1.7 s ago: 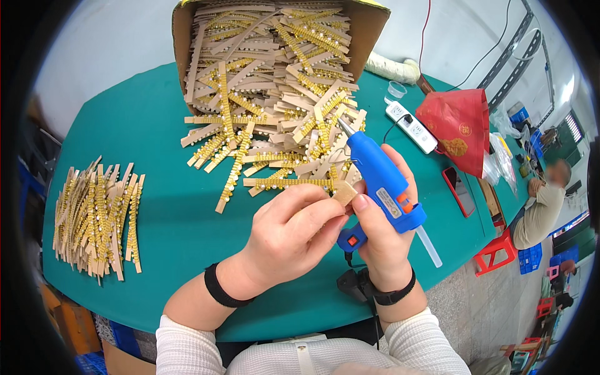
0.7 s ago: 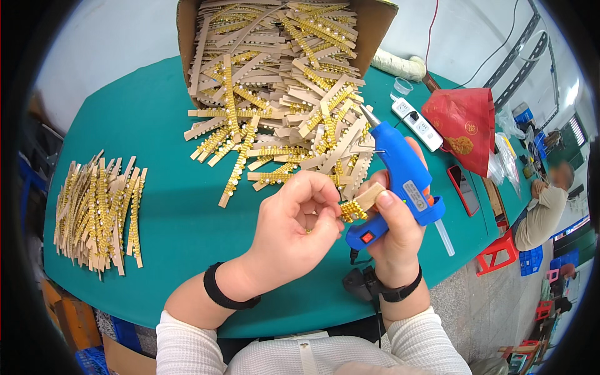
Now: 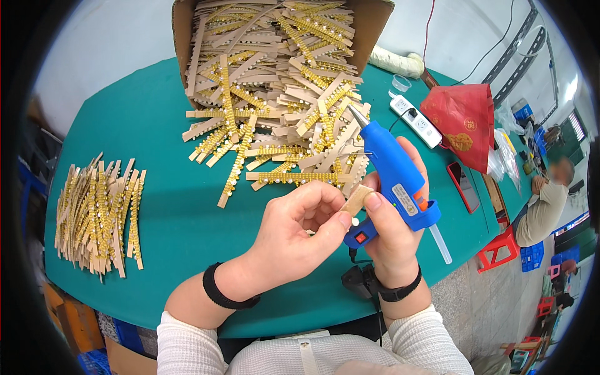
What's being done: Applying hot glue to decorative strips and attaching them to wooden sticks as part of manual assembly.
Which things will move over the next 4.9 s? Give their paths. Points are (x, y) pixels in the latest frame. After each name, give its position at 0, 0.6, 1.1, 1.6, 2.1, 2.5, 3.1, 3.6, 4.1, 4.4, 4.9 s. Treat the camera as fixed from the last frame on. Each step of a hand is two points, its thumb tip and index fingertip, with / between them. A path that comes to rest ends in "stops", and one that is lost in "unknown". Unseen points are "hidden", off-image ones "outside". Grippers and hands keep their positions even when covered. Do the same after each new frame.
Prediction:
blue hot glue gun: (395, 176) (424, 179) (385, 205) (383, 198) (381, 201) (382, 200) (373, 198) (394, 180) (398, 189) (398, 183) (384, 174)
tan strip with gold beaded trim: (348, 212) (328, 203) (292, 189) (287, 190) (284, 185) (282, 185) (281, 186) (337, 202) (335, 207) (342, 208) (277, 184)
left hand: (349, 215)/(344, 213) (329, 205)/(332, 184) (304, 187)/(300, 161) (301, 186)/(295, 163) (304, 183)/(299, 158) (302, 185)/(296, 159) (293, 181)/(290, 162) (339, 216)/(342, 193) (338, 221)/(341, 197) (341, 219)/(348, 200) (264, 159)/(246, 133)
right hand: (369, 197)/(394, 142) (422, 214)/(424, 143) (394, 246)/(383, 165) (392, 233)/(379, 159) (385, 229)/(378, 154) (390, 237)/(381, 162) (345, 222)/(370, 165) (361, 208)/(405, 141) (366, 225)/(412, 150) (361, 211)/(410, 146) (367, 210)/(389, 140)

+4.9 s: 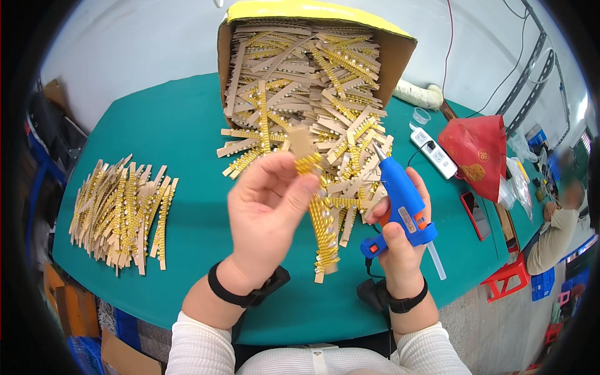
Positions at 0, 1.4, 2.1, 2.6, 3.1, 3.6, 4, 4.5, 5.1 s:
blue hot glue gun: (403, 199) (415, 200) (413, 206) (410, 202) (424, 227) (402, 227) (403, 228) (402, 228) (407, 209)
tan strip with gold beaded trim: (319, 202) (357, 229) (358, 229) (371, 222) (337, 215) (326, 203) (318, 204) (317, 201) (354, 223)
left hand: (309, 180)/(296, 158) (362, 227)/(362, 215) (365, 229)/(370, 220) (362, 234)/(372, 232) (338, 207)/(335, 197) (335, 205)/(331, 194) (330, 208)/(321, 178) (331, 205)/(322, 176) (357, 233)/(357, 207)
right hand: (389, 227)/(409, 170) (391, 219)/(417, 172) (388, 224)/(420, 178) (390, 217)/(413, 174) (438, 271)/(432, 195) (415, 256)/(401, 194) (409, 250)/(405, 191) (399, 256)/(401, 199) (377, 233)/(422, 173)

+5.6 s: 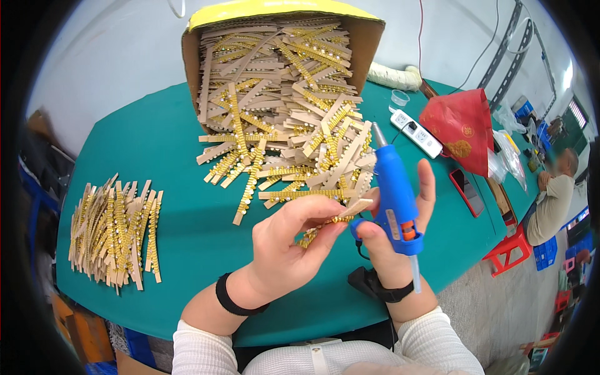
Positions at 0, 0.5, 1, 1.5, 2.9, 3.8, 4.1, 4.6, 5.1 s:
blue hot glue gun: (396, 195) (403, 171) (405, 178) (396, 185) (416, 174) (409, 167) (408, 198) (402, 204) (396, 211)
tan strip with gold beaded trim: (330, 221) (202, 144) (83, 220) hidden hidden hidden hidden hidden hidden
tan strip with gold beaded trim: (250, 182) (250, 182) (250, 182) (251, 178) (350, 231) (396, 183) (370, 226) (367, 229) (364, 233)
left hand: (339, 226)/(334, 205) (173, 134)/(151, 127) (78, 214)/(65, 212) (252, 195)/(244, 175) (306, 201)/(318, 195) (116, 253)/(117, 232) (119, 274)/(118, 253) (154, 316)/(142, 262) (194, 294)/(153, 169)
right hand: (354, 226)/(421, 160) (407, 184)/(408, 149) (406, 186)/(406, 150) (406, 201)/(397, 153) (397, 183)/(392, 167) (403, 174)/(396, 174) (415, 169)/(403, 160) (417, 163)/(404, 156) (411, 173)/(405, 172)

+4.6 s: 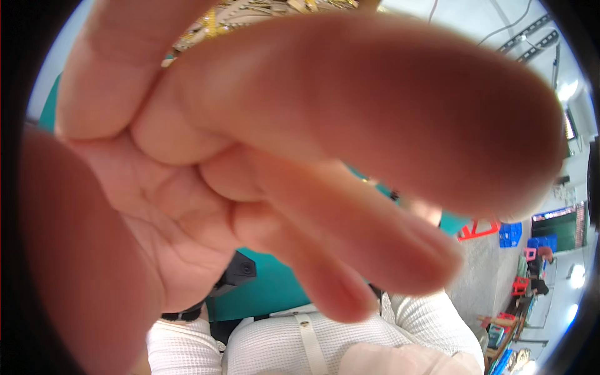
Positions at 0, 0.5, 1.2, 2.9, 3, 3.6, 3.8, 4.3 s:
blue hot glue gun: (427, 158) (419, 164) (431, 137) (437, 142) (436, 143) (420, 131) (427, 137) (438, 139)
tan strip with gold beaded trim: (381, 182) (377, 185) (376, 164) (372, 169) (372, 169) (396, 173) (385, 175) (382, 166)
right hand: (451, 115)/(435, 103) (444, 124)/(433, 121) (417, 148)/(430, 102) (409, 161)/(438, 106) (409, 162)/(438, 107) (408, 155)/(412, 99) (412, 157)/(423, 101) (423, 157)/(434, 103)

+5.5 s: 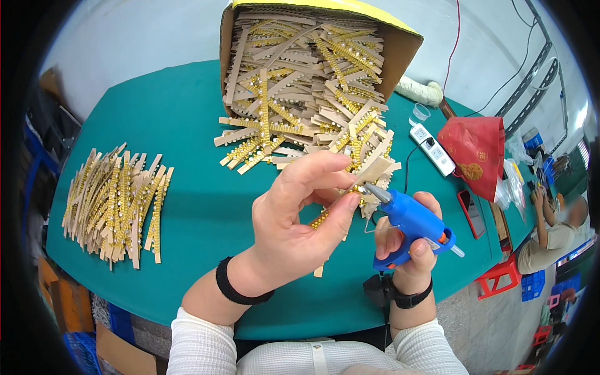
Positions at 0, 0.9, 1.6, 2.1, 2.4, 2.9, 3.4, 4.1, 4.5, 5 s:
blue hot glue gun: (413, 222) (413, 208) (426, 206) (428, 202) (414, 196) (424, 201) (429, 199) (422, 197) (413, 197) (445, 204)
tan strip with gold beaded trim: (339, 202) (347, 206) (369, 225) (370, 204) (303, 165) (333, 162) (359, 216) (385, 219) (380, 227) (356, 225)
left hand: (350, 200)/(344, 158) (357, 206)/(352, 172) (379, 227)/(382, 211) (367, 210)/(366, 191) (259, 126)/(238, 108) (269, 126)/(242, 115) (370, 222)/(374, 206) (373, 228)/(381, 222) (368, 237)/(379, 234) (357, 218)/(362, 210)
right hand: (423, 251)/(414, 188) (387, 230)/(414, 181) (390, 220)/(438, 175) (398, 221)/(441, 173) (393, 219)/(416, 169) (401, 210)/(428, 174) (409, 216)/(429, 172) (405, 215)/(423, 169) (402, 214)/(409, 167) (459, 220)/(444, 168)

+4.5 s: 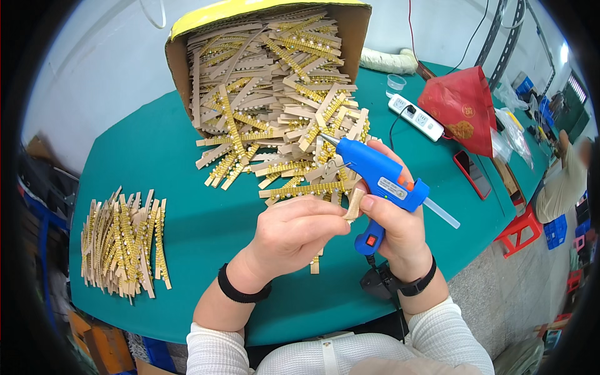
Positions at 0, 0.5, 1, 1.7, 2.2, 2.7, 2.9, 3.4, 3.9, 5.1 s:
blue hot glue gun: (380, 176) (417, 175) (389, 209) (381, 205) (382, 207) (369, 189) (370, 188) (374, 186) (386, 169) (398, 157)
tan strip with gold beaded trim: (348, 216) (317, 220) (294, 213) (292, 205) (292, 205) (306, 209) (324, 219) (339, 227) (299, 209) hidden
left hand: (338, 229)/(346, 224) (318, 212)/(318, 203) (296, 202)/(292, 190) (289, 198)/(287, 190) (289, 194)/(285, 184) (298, 200)/(292, 183) (320, 211)/(314, 193) (332, 218)/(328, 201) (295, 173)/(289, 162) (302, 198)/(306, 182)
right hand: (367, 198)/(371, 144) (433, 191)/(410, 135) (416, 232)/(381, 167) (395, 227)/(378, 169) (380, 239)/(380, 183) (343, 222)/(364, 155) (343, 221)/(370, 153) (350, 211)/(377, 149) (382, 182)/(385, 139) (396, 158)/(390, 133)

